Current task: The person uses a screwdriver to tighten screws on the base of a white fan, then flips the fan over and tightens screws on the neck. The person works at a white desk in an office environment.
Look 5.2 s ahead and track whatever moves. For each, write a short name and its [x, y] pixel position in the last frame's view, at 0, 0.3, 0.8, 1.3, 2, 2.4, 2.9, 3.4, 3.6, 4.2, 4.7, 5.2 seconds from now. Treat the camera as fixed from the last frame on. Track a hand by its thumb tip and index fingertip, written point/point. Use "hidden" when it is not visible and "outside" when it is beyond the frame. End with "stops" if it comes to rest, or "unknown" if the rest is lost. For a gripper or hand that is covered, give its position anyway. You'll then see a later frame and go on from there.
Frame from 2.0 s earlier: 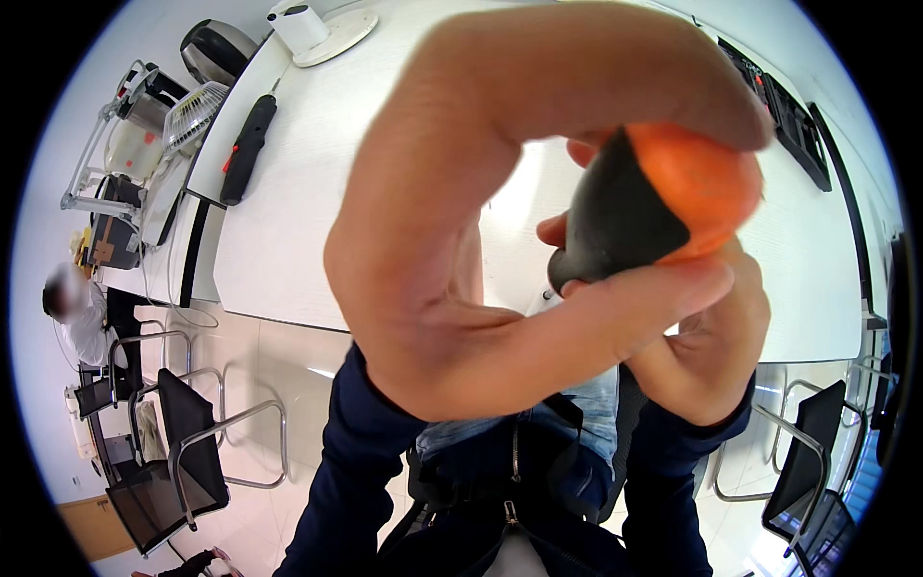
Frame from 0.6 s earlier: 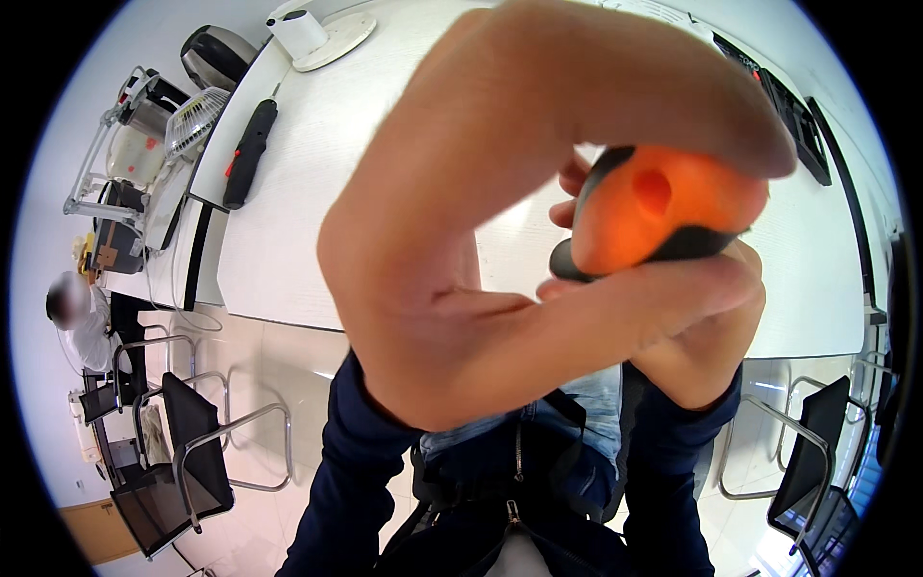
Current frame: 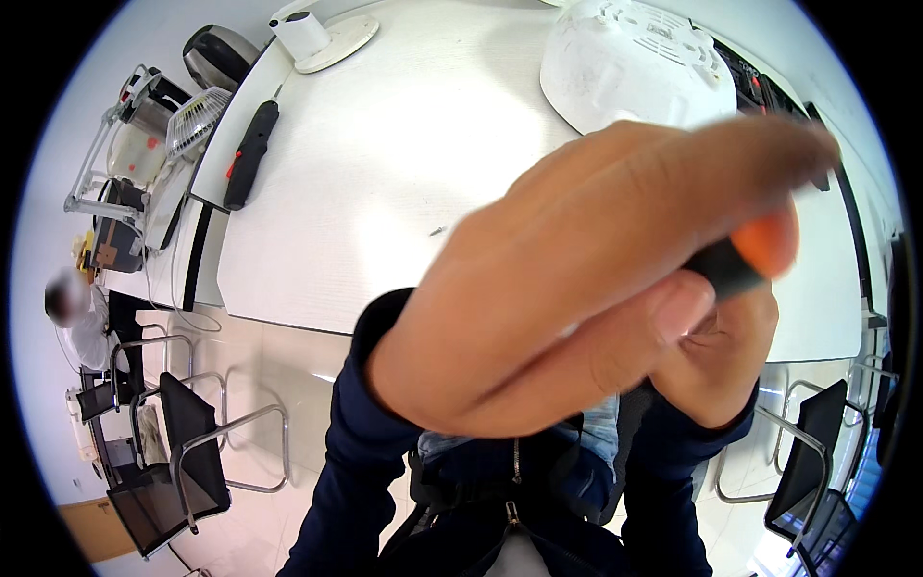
orange and black screwdriver: [721, 264] [643, 243] [701, 261] [635, 246] [637, 247] [644, 245] [637, 294] [678, 252] [736, 261] [699, 246] [695, 249] [685, 246]
left hand: [711, 348]/[721, 102] [709, 353]/[722, 101] [700, 353]/[708, 108] [707, 361]/[721, 109] [703, 360]/[718, 115] [706, 349]/[720, 109] [700, 344]/[710, 99] [586, 323]/[569, 117] [544, 323]/[556, 244] [531, 318]/[535, 274] [531, 320]/[535, 278] [530, 323]/[536, 282]
right hand: [596, 292]/[626, 207] [591, 289]/[623, 196] [600, 306]/[638, 226] [590, 313]/[621, 220] [571, 324]/[624, 204] [585, 307]/[630, 208] [582, 314]/[631, 166] [606, 279]/[644, 209] [658, 275]/[700, 215] [612, 285]/[677, 197] [623, 278]/[676, 191] [603, 274]/[658, 188]

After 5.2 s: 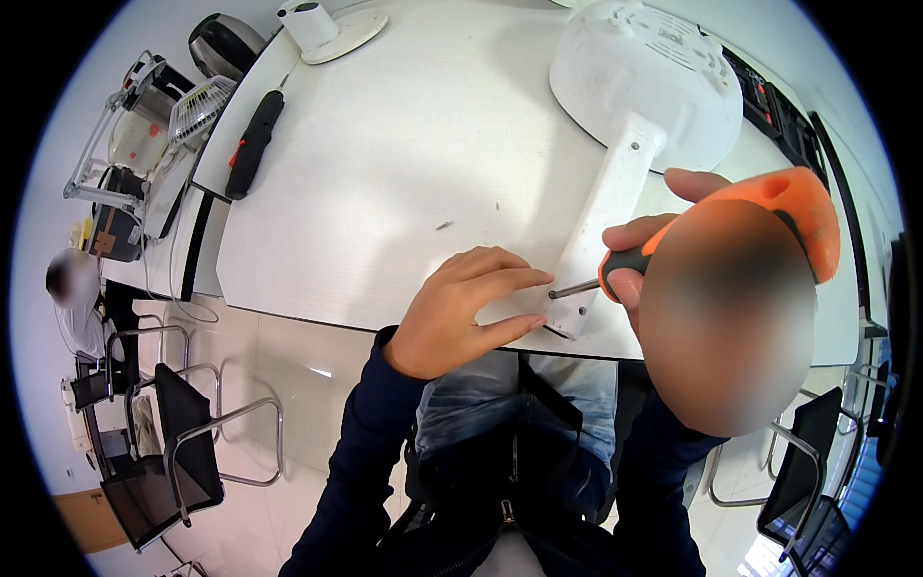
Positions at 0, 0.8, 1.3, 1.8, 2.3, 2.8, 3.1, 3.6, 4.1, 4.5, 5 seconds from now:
orange and black screwdriver: [699, 250] [698, 254] [686, 264] [710, 267] [704, 266] [733, 285] [717, 282] [743, 323] [755, 348] [784, 318] [730, 44]
white fan housing with neck: [639, 124] [639, 124] [639, 124] [639, 124] [639, 124] [639, 124] [639, 124] [639, 124] [642, 94] [642, 96] [583, 129]
small metal screw: [552, 294] [554, 294] [559, 298] [558, 300] [556, 297] [492, 247] [442, 217] [372, 180] [320, 155] stops
right hand: [618, 274]/[676, 192] [617, 273]/[674, 187] [602, 292]/[663, 208] [627, 288]/[691, 192] [635, 285]/[655, 239] [660, 287]/[691, 242] [667, 289]/[702, 241] [704, 322]/[775, 257] [728, 342]/[786, 293] [762, 303]/[781, 269] [671, 66]/outside

